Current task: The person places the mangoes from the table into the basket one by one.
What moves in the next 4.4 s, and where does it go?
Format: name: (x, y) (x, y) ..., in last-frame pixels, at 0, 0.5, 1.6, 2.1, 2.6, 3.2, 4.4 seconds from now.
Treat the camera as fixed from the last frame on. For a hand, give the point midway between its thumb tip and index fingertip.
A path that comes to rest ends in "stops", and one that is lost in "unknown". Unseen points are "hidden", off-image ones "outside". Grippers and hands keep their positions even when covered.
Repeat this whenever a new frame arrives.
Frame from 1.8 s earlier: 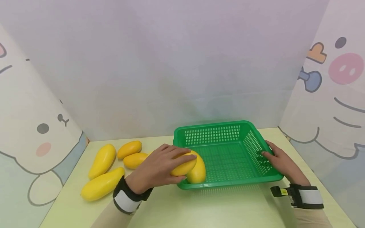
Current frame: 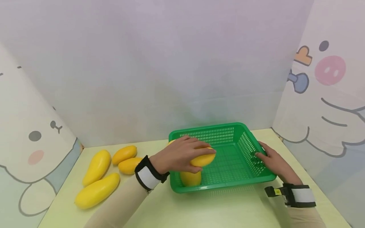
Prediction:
large yellow mango: (196, 156) (202, 155) (213, 161) (213, 165) (214, 167) (213, 166) (211, 164)
left hand: (211, 161) (217, 161) (224, 174) (219, 177) (219, 176) (222, 178) (220, 181)

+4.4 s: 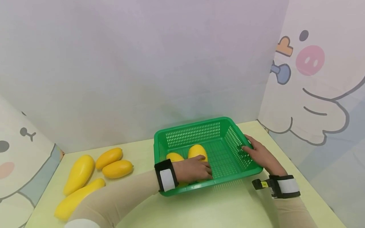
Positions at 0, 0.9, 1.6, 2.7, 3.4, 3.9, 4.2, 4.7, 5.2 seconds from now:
left hand: (209, 178) (209, 178) (209, 177) (202, 168) (195, 162) (185, 157) (178, 154) (156, 151) (140, 153)

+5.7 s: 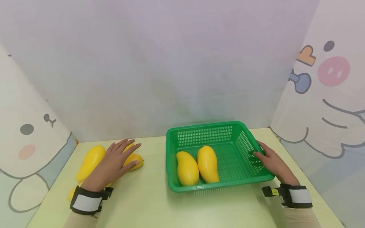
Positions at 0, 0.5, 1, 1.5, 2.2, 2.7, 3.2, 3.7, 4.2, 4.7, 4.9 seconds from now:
long yellow mango: (90, 187) (90, 187) (90, 187) (90, 187) (94, 186) (96, 187) (97, 187) (98, 186) (99, 186) (100, 184) (100, 182)
left hand: (142, 153) (132, 160) (125, 169) (123, 172) (118, 177) (114, 180) (113, 181) (113, 181) (115, 181) (115, 176) (116, 175)

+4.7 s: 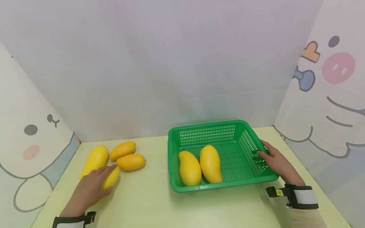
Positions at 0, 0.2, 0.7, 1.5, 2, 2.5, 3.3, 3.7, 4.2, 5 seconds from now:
long yellow mango: (102, 182) (102, 181) (103, 177) (108, 174) (112, 171) (117, 167) (128, 163) (131, 162) (138, 159) (154, 155)
left hand: (118, 176) (118, 174) (120, 172) (125, 168) (129, 166) (134, 163) (144, 160) (148, 158) (156, 157) (171, 156)

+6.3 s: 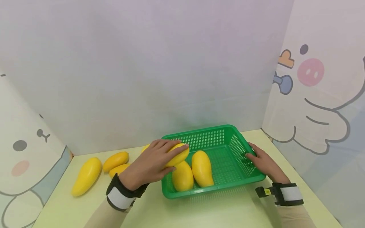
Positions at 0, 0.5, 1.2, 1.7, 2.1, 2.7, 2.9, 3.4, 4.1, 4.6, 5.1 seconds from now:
long yellow mango: (168, 156) (177, 155) (192, 154) (198, 154) (204, 155) (217, 159) (218, 160) (219, 163) (221, 164) (224, 165) (225, 166)
left hand: (183, 158) (193, 159) (207, 160) (209, 165) (214, 166) (226, 166) (228, 168) (230, 172) (231, 175) (235, 174) (237, 175)

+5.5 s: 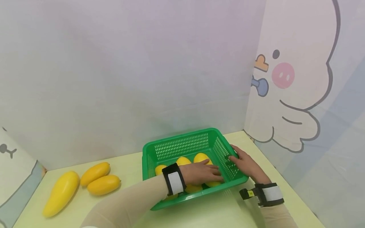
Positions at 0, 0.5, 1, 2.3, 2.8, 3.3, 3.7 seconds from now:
left hand: (219, 180) (217, 183) (217, 183) (217, 184) (216, 182) (214, 179) (211, 177)

